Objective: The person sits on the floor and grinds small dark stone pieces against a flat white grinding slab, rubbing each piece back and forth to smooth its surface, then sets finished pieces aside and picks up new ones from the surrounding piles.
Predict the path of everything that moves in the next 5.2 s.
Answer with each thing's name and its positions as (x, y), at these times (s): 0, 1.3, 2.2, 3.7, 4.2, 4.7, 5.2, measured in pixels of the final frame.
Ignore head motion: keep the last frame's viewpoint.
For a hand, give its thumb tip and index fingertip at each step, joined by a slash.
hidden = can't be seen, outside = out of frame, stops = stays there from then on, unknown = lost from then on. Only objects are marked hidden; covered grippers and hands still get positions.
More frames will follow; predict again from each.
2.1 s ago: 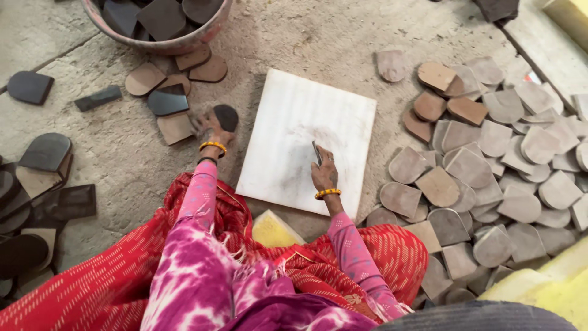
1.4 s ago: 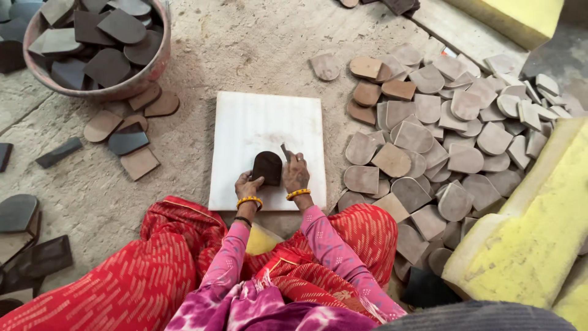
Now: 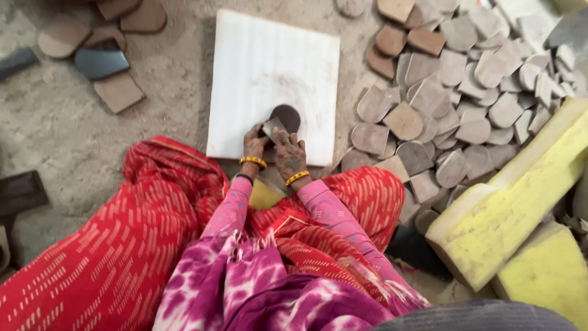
flat metal scraper: (273, 129) (270, 114) (272, 115) (284, 121) (282, 116) (286, 106) (286, 102)
right hand: (283, 143)/(279, 119) (280, 129)/(272, 110) (281, 125)/(275, 107) (286, 132)/(285, 111) (291, 131)/(283, 108) (296, 125)/(289, 105) (295, 123)/(289, 104)

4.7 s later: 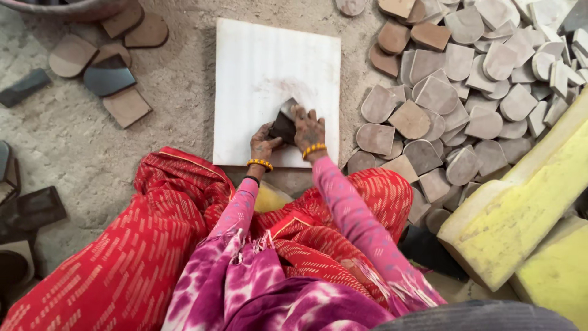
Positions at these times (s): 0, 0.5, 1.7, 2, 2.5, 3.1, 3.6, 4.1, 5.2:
flat metal scraper: (290, 109) (290, 105) (303, 126) (292, 133) (291, 110) (286, 110) (318, 114) (307, 113) (280, 127)
left hand: (285, 137)/(278, 116) (281, 136)/(276, 117) (283, 139)/(276, 120) (285, 138)/(278, 119) (283, 139)/(276, 120) (283, 135)/(276, 116) (272, 143)/(267, 140) (282, 130)/(269, 112) (270, 127)/(268, 116)
right hand: (301, 128)/(293, 108) (300, 126)/(293, 107) (300, 146)/(303, 127) (297, 140)/(299, 121) (295, 129)/(292, 108) (294, 126)/(290, 104) (314, 107)/(323, 102) (311, 111)/(316, 109) (281, 145)/(280, 123)

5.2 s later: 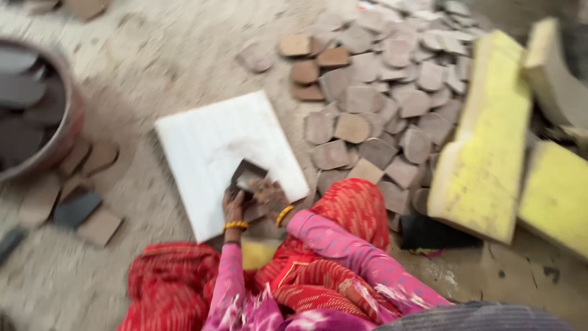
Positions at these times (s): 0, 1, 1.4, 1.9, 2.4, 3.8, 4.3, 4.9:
flat metal scraper: (250, 182) (248, 181) (244, 162) (248, 164) (247, 163) (264, 160) (266, 159) (254, 183)
left hand: (241, 186)/(236, 177) (252, 186)/(244, 173) (250, 188)/(244, 175) (250, 186)/(244, 174) (252, 182)/(244, 171) (252, 188)/(243, 175) stops
right hand: (258, 197)/(248, 178) (261, 189)/(247, 174) (255, 175)/(244, 162) (255, 177)/(248, 161) (256, 172)/(247, 157) (269, 176)/(265, 161) (266, 177)/(266, 161) (255, 195)/(255, 176)

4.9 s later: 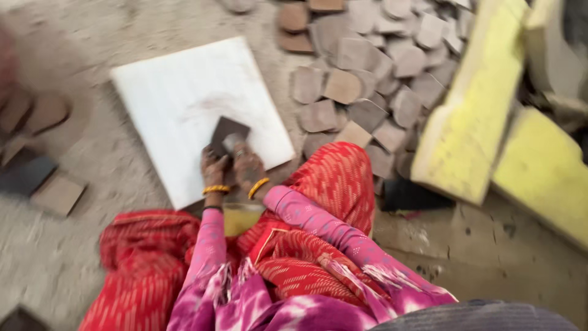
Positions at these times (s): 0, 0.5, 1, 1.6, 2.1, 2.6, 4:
flat metal scraper: (234, 144) (219, 146) (225, 140) (232, 113) (238, 127) (232, 144) (257, 108)
left hand: (230, 149)/(213, 135) (224, 155)/(211, 141) (235, 153)/(226, 138) (235, 151)/(224, 135) (236, 151)/(225, 134) (222, 140)/(221, 127) (225, 134)/(214, 121)
right hand: (236, 157)/(235, 136) (228, 153)/(215, 133) (242, 147)/(226, 133) (241, 132)/(232, 117) (245, 141)/(240, 124) (247, 152)/(234, 133) (258, 119)/(257, 106)

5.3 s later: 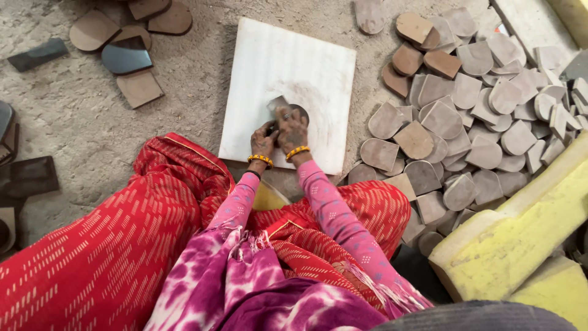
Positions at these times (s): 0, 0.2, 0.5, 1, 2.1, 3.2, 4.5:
dark arch-shaped stone piece: (293, 120) (292, 121) (285, 124) (286, 124) (287, 121) (293, 120) (276, 137)
flat metal scraper: (278, 107) (285, 127) (296, 104) (298, 104) (297, 106) (311, 130) (283, 128)
left hand: (279, 129)/(276, 118) (280, 132)/(276, 120) (279, 133)/(277, 120) (279, 134)/(276, 120) (280, 131)/(277, 117) (286, 129)/(280, 119) (280, 141)/(289, 132)
right hand: (283, 125)/(277, 104) (292, 143)/(283, 120) (299, 123)/(294, 100) (301, 123)/(295, 103) (297, 122)/(294, 102) (309, 146)/(314, 122) (293, 149)/(286, 122)

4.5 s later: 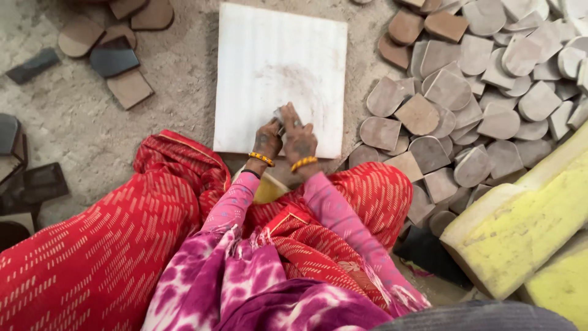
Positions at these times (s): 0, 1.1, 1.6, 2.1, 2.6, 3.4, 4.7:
left hand: (280, 129)/(289, 119) (273, 128)/(281, 114) (267, 129)/(278, 116) (269, 130)/(266, 127) (269, 134)/(275, 120) (268, 131)/(270, 119) (267, 133)/(275, 119)
right hand: (293, 135)/(283, 109) (294, 132)/(289, 101) (296, 128)/(283, 98) (279, 132)/(276, 103) (277, 125)/(267, 103) (284, 134)/(275, 105) (279, 122)/(271, 98)

